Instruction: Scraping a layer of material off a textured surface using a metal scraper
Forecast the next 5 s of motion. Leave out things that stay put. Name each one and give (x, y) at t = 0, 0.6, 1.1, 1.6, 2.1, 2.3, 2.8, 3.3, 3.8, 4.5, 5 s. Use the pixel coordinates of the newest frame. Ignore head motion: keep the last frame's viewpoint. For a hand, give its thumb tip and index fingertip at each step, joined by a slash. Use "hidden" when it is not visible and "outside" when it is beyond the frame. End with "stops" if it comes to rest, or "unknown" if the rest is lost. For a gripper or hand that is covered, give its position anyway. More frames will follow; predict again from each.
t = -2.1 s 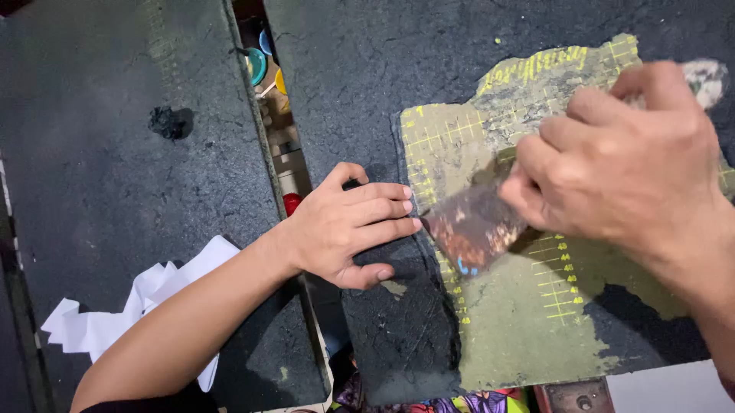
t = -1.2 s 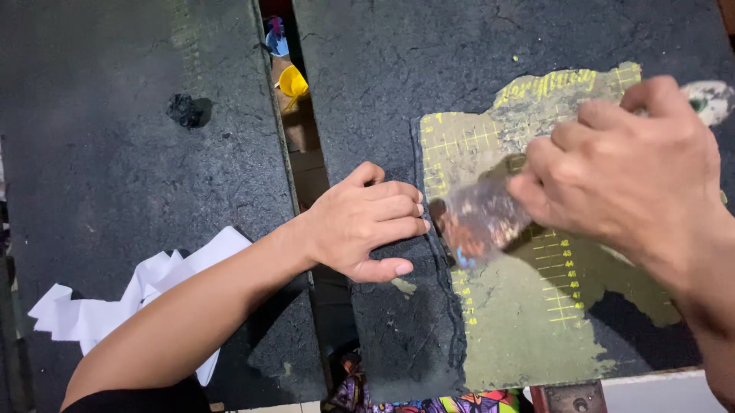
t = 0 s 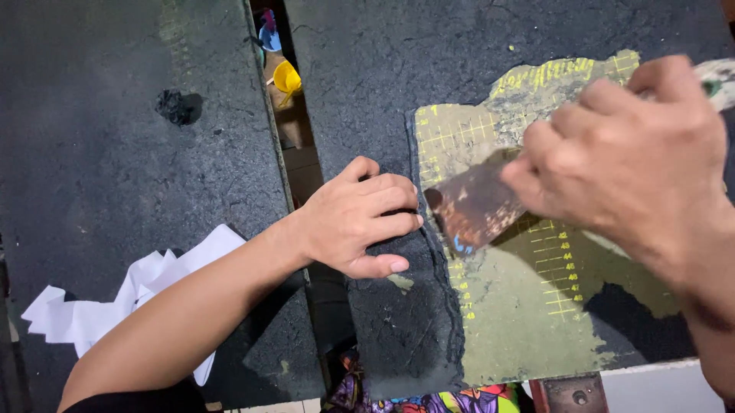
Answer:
rusty metal scraper: (512, 192) (537, 157) (528, 151) (510, 158) (503, 159) (506, 160) (522, 157) (550, 132) (547, 184) (537, 153) (538, 149)
left hand: (406, 267)/(412, 225) (409, 260)/(439, 202) (414, 235)/(438, 177) (406, 225)/(425, 189) (400, 225)/(420, 188) (398, 224)/(418, 190) (397, 226)/(421, 181) (407, 223)/(422, 195) (413, 232)/(429, 201) (414, 231)/(427, 207) (413, 231)/(421, 204)
right hand: (516, 130)/(577, 166) (566, 114)/(612, 141) (492, 184)/(571, 135) (462, 192)/(547, 137) (461, 197)/(536, 136) (451, 190)/(553, 160) (474, 196)/(574, 146) (503, 162)/(594, 121) (522, 154)/(585, 145) (530, 173)/(560, 125) (537, 187)/(545, 118)

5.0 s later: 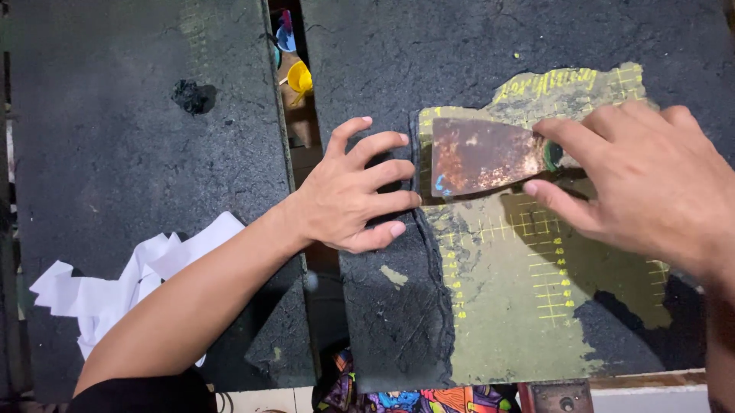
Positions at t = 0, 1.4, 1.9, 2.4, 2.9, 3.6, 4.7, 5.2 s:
rusty metal scraper: (533, 155) (518, 181) (514, 182) (509, 179) (506, 172) (542, 132) (518, 138) (507, 151)
left hand: (404, 225)/(415, 201) (403, 230)/(401, 205) (400, 233)/(398, 207) (398, 231)/(394, 206) (396, 233)/(390, 208) (374, 195)/(410, 170) (383, 193)/(414, 170) (384, 192)/(409, 170)
right hand: (530, 192)/(542, 126) (517, 218)/(519, 154) (510, 217)/(511, 156) (507, 216)/(505, 148) (505, 209)/(507, 149) (559, 141)/(558, 100) (533, 98)/(574, 111) (509, 104)/(559, 116)

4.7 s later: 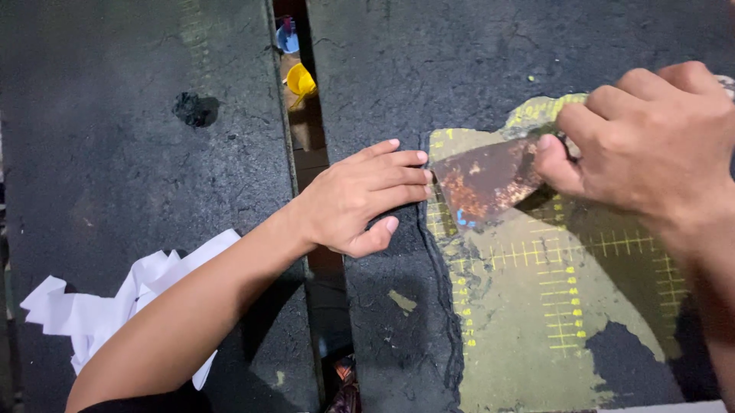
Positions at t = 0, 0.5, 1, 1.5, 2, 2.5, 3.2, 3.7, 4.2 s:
rusty metal scraper: (534, 163) (523, 177) (520, 164) (519, 178) (518, 165) (519, 170) (516, 172) (520, 188) (530, 197)
left hand: (397, 221)/(428, 195) (398, 220)/(423, 196) (399, 218)/(419, 197) (398, 217)/(416, 197) (397, 212)/(412, 199) (399, 219)/(435, 190) (401, 210)/(414, 204) stops
right hand: (550, 124)/(594, 140) (527, 131)/(578, 145) (535, 119)/(579, 138) (522, 137)/(584, 147) (538, 118)/(576, 135) (528, 119)/(572, 132) (527, 126)/(570, 139) (516, 149)/(581, 146) (531, 151)/(597, 153)

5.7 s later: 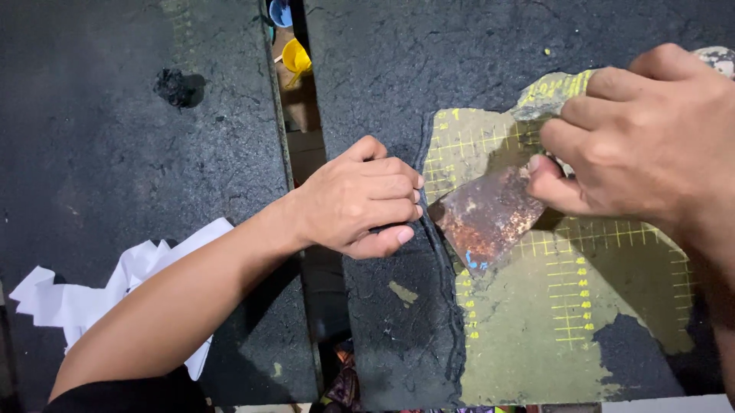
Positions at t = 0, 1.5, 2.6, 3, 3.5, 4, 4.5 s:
rusty metal scraper: (531, 197) (528, 186) (558, 223) (543, 211) (538, 213) (539, 228) (531, 204)
left hand: (412, 232)/(411, 218) (408, 246)/(432, 210) (432, 301)/(452, 262) (431, 299)/(445, 264) (424, 296)/(438, 269) (422, 300)/(437, 270) (426, 299)/(432, 272)
right hand: (532, 141)/(583, 148) (534, 124)/(581, 133) (559, 171)/(624, 174) (548, 161)/(605, 176) (539, 161)/(589, 169) (533, 169)/(588, 180) (537, 142)/(584, 164)

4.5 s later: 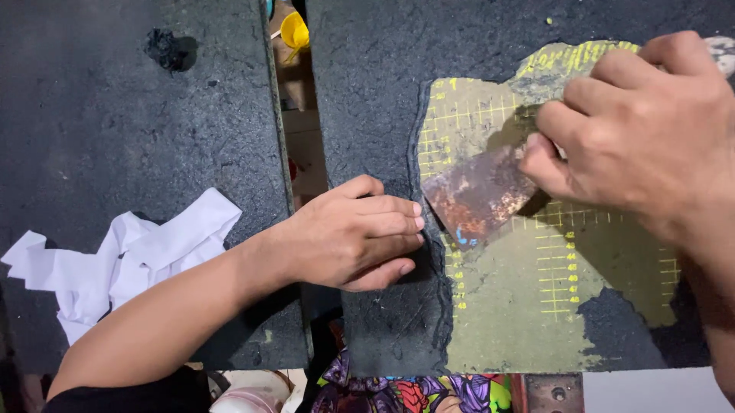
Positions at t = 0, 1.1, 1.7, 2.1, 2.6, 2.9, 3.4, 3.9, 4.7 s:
rusty metal scraper: (523, 177) (524, 190) (539, 222) (551, 213) (555, 192) (570, 175) (559, 158) (565, 161) (591, 152)
left hand: (414, 267)/(422, 242) (422, 261)/(398, 248) (419, 264)/(397, 251) (425, 272)/(441, 234) (431, 281)/(445, 233) (437, 300)/(452, 252) (429, 323)/(466, 279) (431, 316)/(457, 280) (428, 331)/(443, 280)
right hand: (532, 113)/(577, 137) (529, 129)/(581, 147) (535, 188)/(588, 171) (548, 171)/(589, 169) (551, 163)/(601, 144) (570, 137)/(626, 139) (556, 127)/(610, 127) (584, 156)/(581, 136) (596, 182)/(628, 113)

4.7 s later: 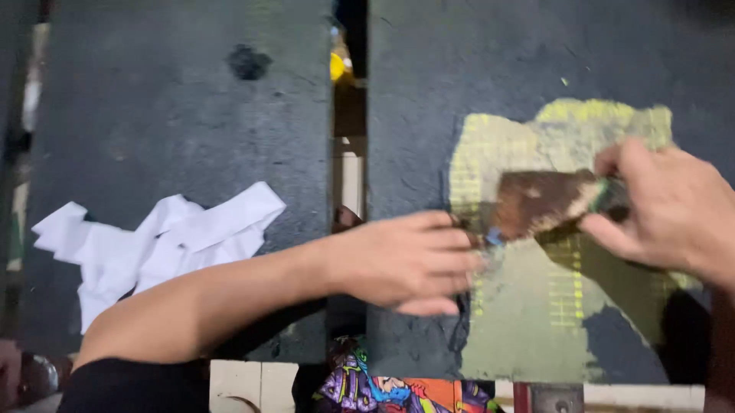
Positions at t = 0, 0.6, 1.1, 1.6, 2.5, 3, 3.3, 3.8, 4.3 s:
rusty metal scraper: (583, 195) (575, 189) (564, 226) (560, 215) (558, 230) (560, 229) (561, 229) (561, 237) (558, 239)
left hand: (457, 313)/(468, 276) (462, 284)/(482, 244) (456, 320)/(473, 271) (461, 316)/(461, 277) (469, 311)/(465, 274) (459, 303)/(466, 280) (460, 320)/(478, 274) (470, 307)/(462, 274) (467, 305)/(480, 261)
right hand: (588, 219)/(611, 167) (593, 207)/(599, 164) (555, 196)/(601, 191) (550, 224)/(581, 195) (574, 251)/(561, 209) (579, 251)/(567, 209) (581, 254)/(558, 201) (580, 262)/(552, 211) (576, 265)/(546, 212)

